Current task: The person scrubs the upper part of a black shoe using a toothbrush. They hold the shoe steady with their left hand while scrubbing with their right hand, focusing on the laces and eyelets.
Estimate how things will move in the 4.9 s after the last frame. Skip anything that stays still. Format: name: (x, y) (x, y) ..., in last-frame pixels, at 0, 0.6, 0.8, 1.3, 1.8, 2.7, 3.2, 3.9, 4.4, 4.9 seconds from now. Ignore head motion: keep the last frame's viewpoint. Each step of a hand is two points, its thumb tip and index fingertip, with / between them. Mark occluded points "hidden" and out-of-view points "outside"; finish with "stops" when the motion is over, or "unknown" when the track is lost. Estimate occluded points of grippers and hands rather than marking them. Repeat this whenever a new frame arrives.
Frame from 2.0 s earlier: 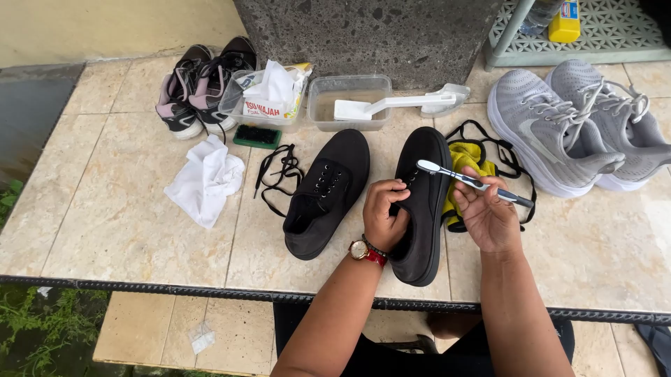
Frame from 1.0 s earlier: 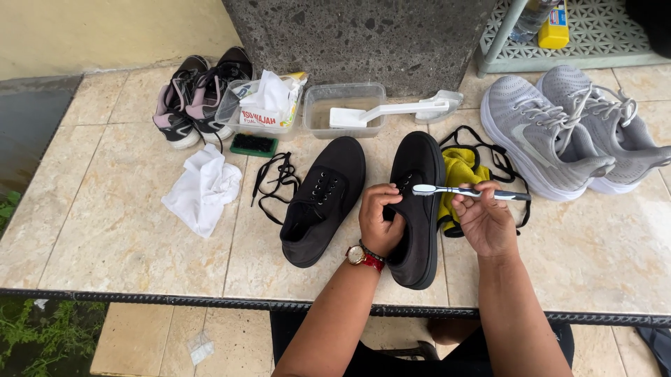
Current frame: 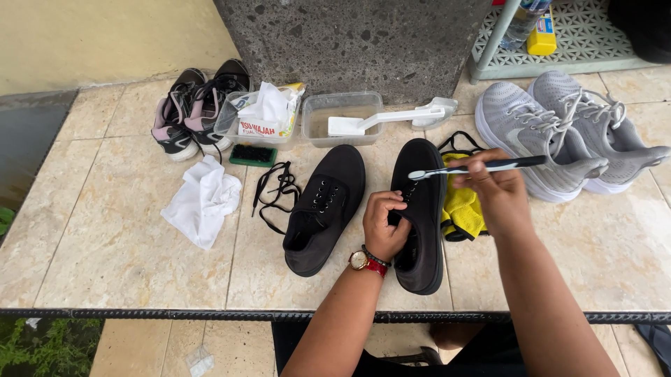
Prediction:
white and dark blue toothbrush: (477, 168) (461, 171) (462, 168) (467, 151) (443, 156) (469, 153) (449, 158) (458, 158) (480, 174) (475, 160)
right hand: (475, 162)/(468, 163) (456, 167)/(453, 165) (455, 164)/(452, 162) (458, 146)/(457, 143) (431, 152)/(431, 152) (459, 146)/(455, 144) (441, 153)/(436, 151) (452, 154)/(448, 150) (477, 167)/(475, 165) (470, 154)/(467, 154)

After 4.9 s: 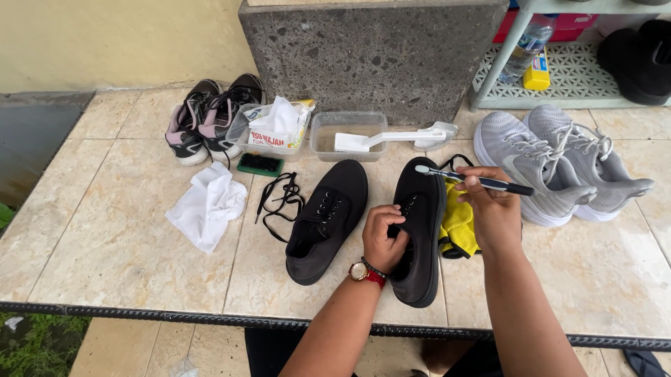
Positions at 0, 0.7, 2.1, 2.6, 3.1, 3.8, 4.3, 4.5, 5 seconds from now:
white and dark blue toothbrush: (474, 180) (481, 194) (486, 187) (448, 180) (458, 179) (478, 202) (486, 219) (483, 214) (477, 222)
right hand: (469, 174)/(466, 174) (481, 187)/(474, 187) (487, 173)/(481, 181) (441, 175)/(440, 181) (452, 172)/(449, 176) (488, 195)/(481, 197) (503, 216)/(494, 217) (498, 212)/(491, 212) (485, 221)/(487, 220)

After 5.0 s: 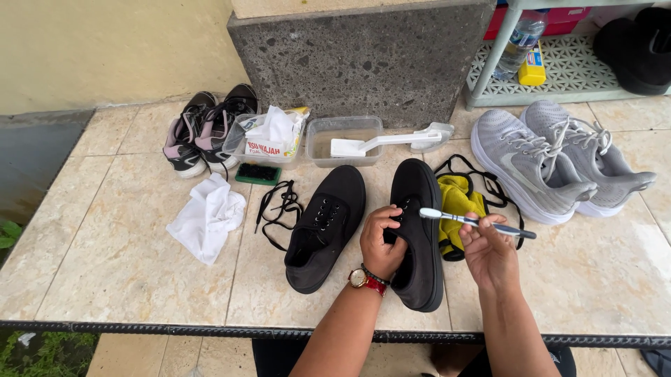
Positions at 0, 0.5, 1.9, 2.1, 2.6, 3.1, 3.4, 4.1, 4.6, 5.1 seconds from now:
white and dark blue toothbrush: (477, 223) (473, 228) (474, 219) (475, 240) (469, 209) (479, 234) (465, 198) (467, 234) (472, 202) (467, 231)
right hand: (484, 222)/(486, 220) (484, 225)/(482, 224) (478, 217)/(479, 215) (480, 238)/(480, 236) (475, 208)/(475, 208) (488, 230)/(486, 232) (470, 192)/(469, 196) (475, 230)/(473, 231) (480, 198)/(478, 199) (474, 226)/(473, 228)

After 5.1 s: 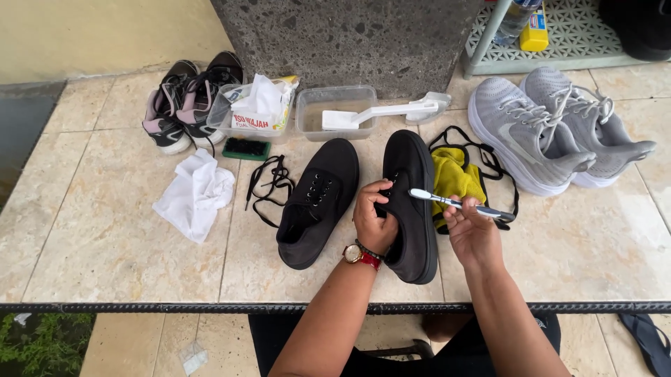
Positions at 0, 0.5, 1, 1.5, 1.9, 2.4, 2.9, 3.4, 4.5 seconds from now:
white and dark blue toothbrush: (461, 205) (464, 170) (459, 211) (457, 179) (463, 207) (457, 209) (458, 201) (465, 213) (463, 195)
right hand: (469, 200)/(468, 202) (472, 167)/(472, 170) (467, 207)/(466, 210) (462, 171)/(462, 175) (471, 200)/(470, 203) (465, 205)/(463, 206) (466, 195)/(463, 196) (478, 207)/(473, 207) (463, 188)/(461, 192)

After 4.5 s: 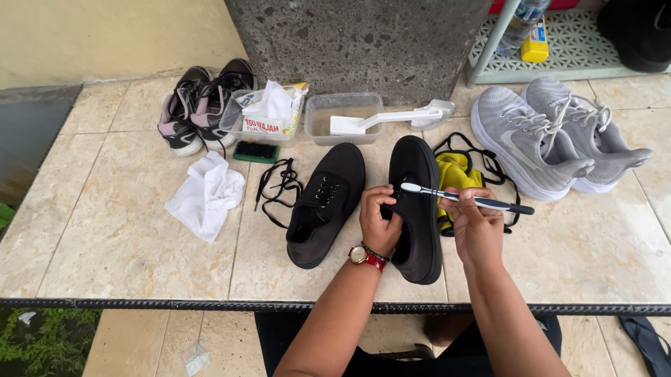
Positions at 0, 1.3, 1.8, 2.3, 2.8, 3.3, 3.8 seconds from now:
white and dark blue toothbrush: (467, 198) (469, 206) (465, 193) (468, 197) (461, 210) (460, 200) (470, 214)
right hand: (466, 191)/(465, 195) (470, 199)/(466, 203) (468, 187)/(464, 190) (475, 193)/(471, 193) (463, 204)/(460, 206) (467, 197)/(463, 196) (474, 208)/(471, 209)

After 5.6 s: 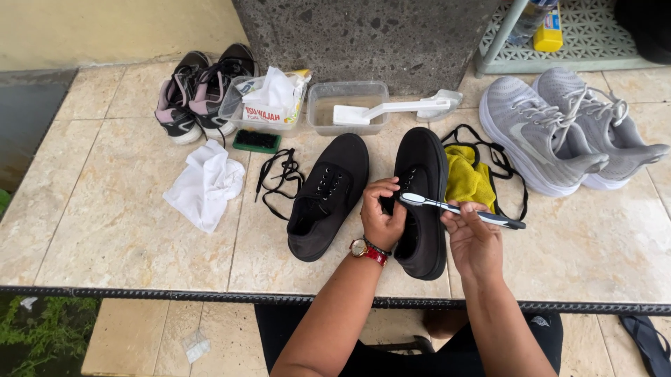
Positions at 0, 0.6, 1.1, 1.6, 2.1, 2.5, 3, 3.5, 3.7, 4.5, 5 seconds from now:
white and dark blue toothbrush: (462, 210) (462, 212) (460, 208) (459, 193) (463, 187) (470, 189) (470, 184) (474, 189) (475, 206) (473, 190) (470, 197)
right hand: (467, 207)/(465, 207) (468, 209)/(467, 209) (464, 203)/(463, 204) (463, 188)/(461, 188) (467, 182)/(464, 183) (472, 185)/(470, 183) (472, 178)/(472, 180) (478, 183)/(477, 184) (481, 198)/(482, 200) (476, 186)/(474, 187) (474, 192)/(474, 194)

